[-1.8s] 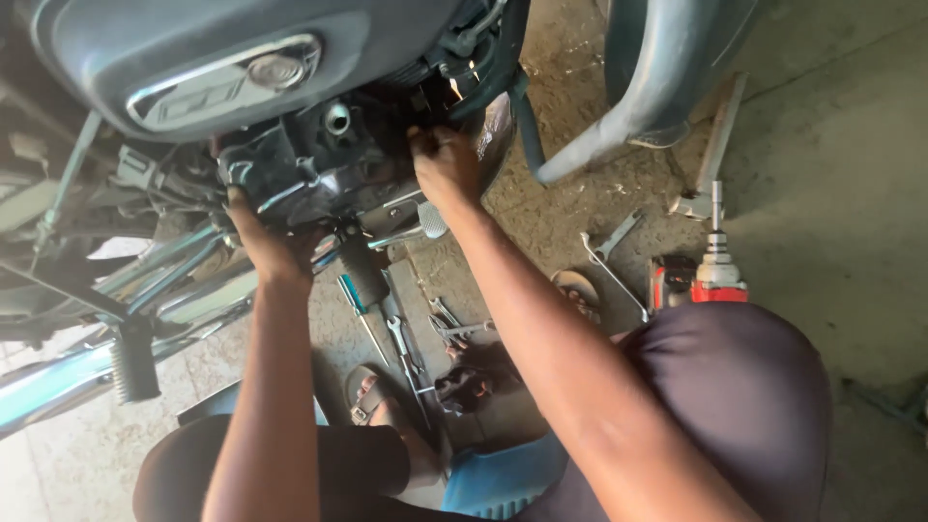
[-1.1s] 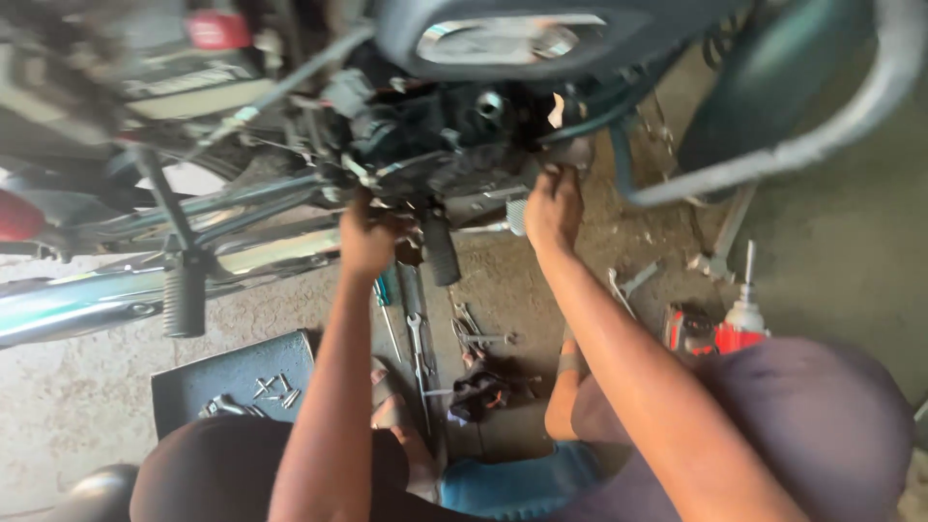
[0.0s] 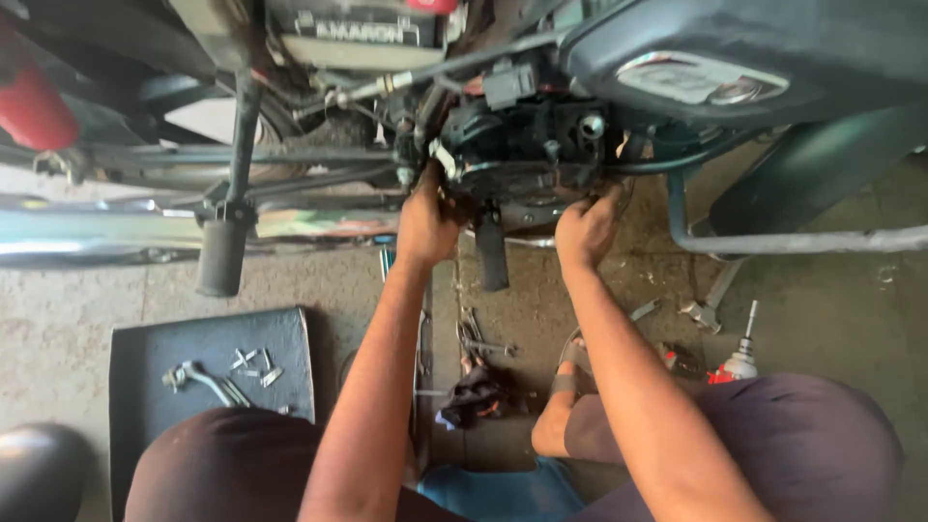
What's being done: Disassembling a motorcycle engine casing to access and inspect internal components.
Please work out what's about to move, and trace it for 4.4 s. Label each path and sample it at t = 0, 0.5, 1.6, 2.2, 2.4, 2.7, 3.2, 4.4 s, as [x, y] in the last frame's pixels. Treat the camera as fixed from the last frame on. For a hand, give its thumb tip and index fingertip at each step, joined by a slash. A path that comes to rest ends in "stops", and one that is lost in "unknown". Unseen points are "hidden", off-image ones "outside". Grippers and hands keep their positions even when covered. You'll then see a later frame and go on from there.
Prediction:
right hand: [587, 203]/[606, 181] [642, 174]/[646, 159] [632, 187]/[611, 176] [634, 179]/[617, 168] [627, 180]/[624, 172] [632, 174]/[625, 157] [633, 161]/[612, 145] [635, 165]/[610, 150]

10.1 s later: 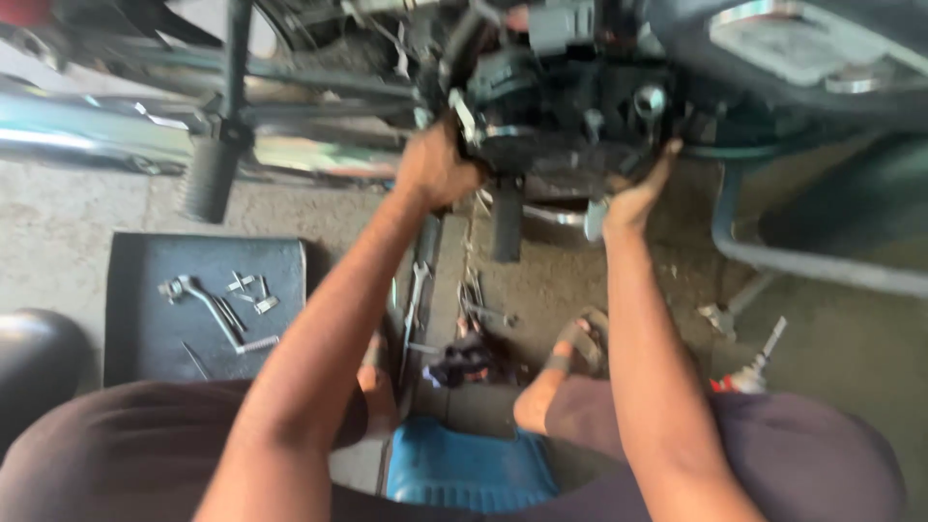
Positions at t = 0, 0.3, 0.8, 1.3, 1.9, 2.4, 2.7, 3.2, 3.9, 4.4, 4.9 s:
black metal engine clutch cover: [566, 128] [558, 128] [556, 123] [561, 125] [555, 127] [550, 131] [532, 137] [530, 159] [503, 208] [506, 223] [519, 351]
left hand: [478, 159]/[459, 113] [475, 155]/[454, 113] [480, 154]/[460, 115] [473, 154]/[455, 114] [466, 154]/[451, 112] [466, 160]/[449, 121] [467, 156]/[465, 120] [466, 174]/[463, 132] [456, 204]/[430, 140] [442, 205]/[418, 131] [417, 269]/[372, 226]
right hand: [677, 150]/[657, 122] [674, 151]/[653, 120] [669, 144]/[644, 115] [668, 149]/[649, 122] [666, 148]/[645, 118] [659, 149]/[637, 120] [661, 153]/[630, 120] [659, 159]/[636, 150] [619, 183]/[597, 167] [594, 258]/[600, 203] [635, 389]/[576, 330]

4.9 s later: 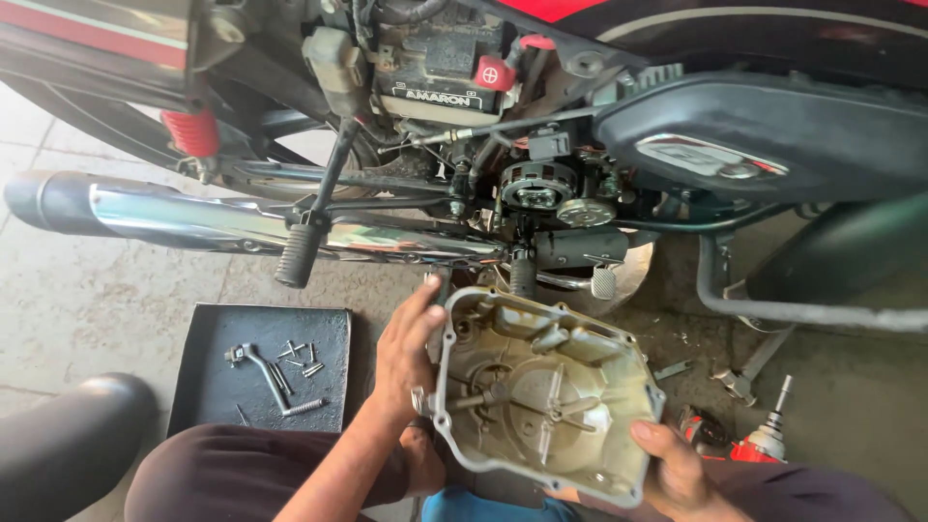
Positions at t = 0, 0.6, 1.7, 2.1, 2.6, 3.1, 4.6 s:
black metal engine clutch cover: [544, 397] [570, 454] [551, 475] [552, 475] [545, 441] [554, 499] outside
left hand: [459, 336]/[431, 303] [424, 417]/[459, 374] [388, 420]/[460, 373] [388, 425]/[461, 378] [426, 384]/[467, 362] [431, 379]/[543, 390] [519, 412]/[511, 393]
right hand: [642, 425]/[590, 383] [691, 513]/[626, 443] [686, 485]/[649, 443] [684, 484]/[639, 437] [621, 474]/[630, 392] [654, 498]/[602, 468] outside

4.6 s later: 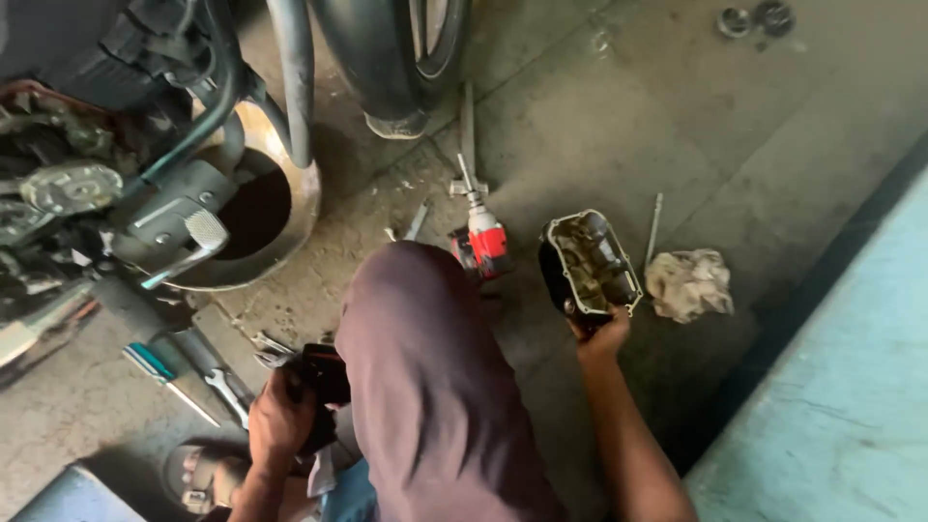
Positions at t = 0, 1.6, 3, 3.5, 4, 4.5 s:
black metal engine clutch cover: [589, 267] [573, 242] [573, 242] [567, 273] [563, 260] outside
red cordless impact wrench: [484, 244] [490, 266] [722, 424] stops
dark cloth rag: [316, 389] [300, 466] hidden hidden hidden [298, 480]
left hand: [314, 394]/[296, 385] [291, 457]/[297, 428] unknown
right hand: [615, 304]/[599, 289] [463, 270]/[485, 246] [600, 309]/[605, 315] [573, 325]/[581, 307] [547, 292]/[541, 282] [552, 260]/[545, 238]

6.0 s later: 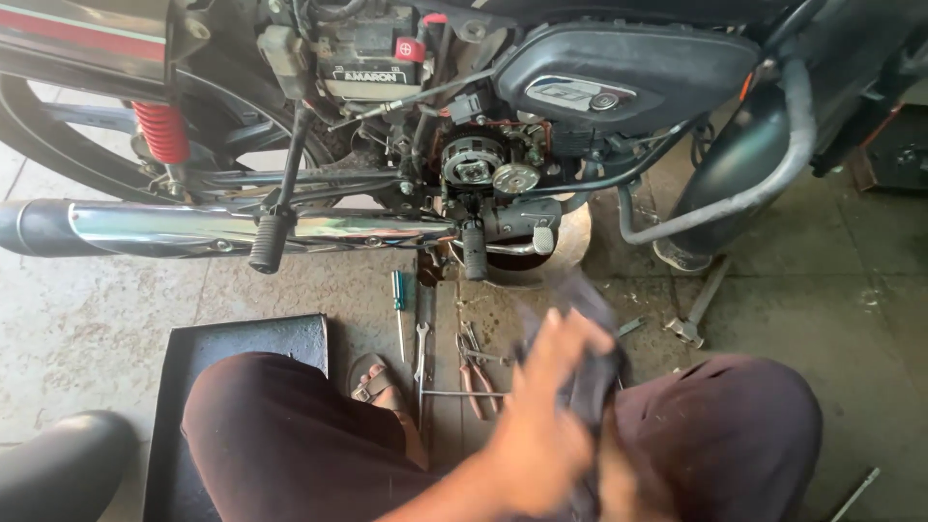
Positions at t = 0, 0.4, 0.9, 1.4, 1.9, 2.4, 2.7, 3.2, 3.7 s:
dark cloth rag: [583, 362] [730, 385] [514, 412] [518, 359] [525, 349] [488, 393] [489, 468] [466, 469] [468, 484]
T-handle socket wrench: [464, 393] [464, 393] [464, 393] [464, 393] [464, 393] [464, 393] [464, 393] [479, 349] [548, 349]
left hand: [574, 399]/[578, 348] [608, 510]/[614, 463] [502, 391]/[478, 408] [478, 322]/[482, 341] [506, 337]/[549, 338] [488, 349]/[482, 378] [500, 449]/[485, 437] [508, 459]/[500, 456] [500, 454]/[491, 438]
right hand: [626, 410]/[601, 373] [728, 379]/[727, 378] unknown

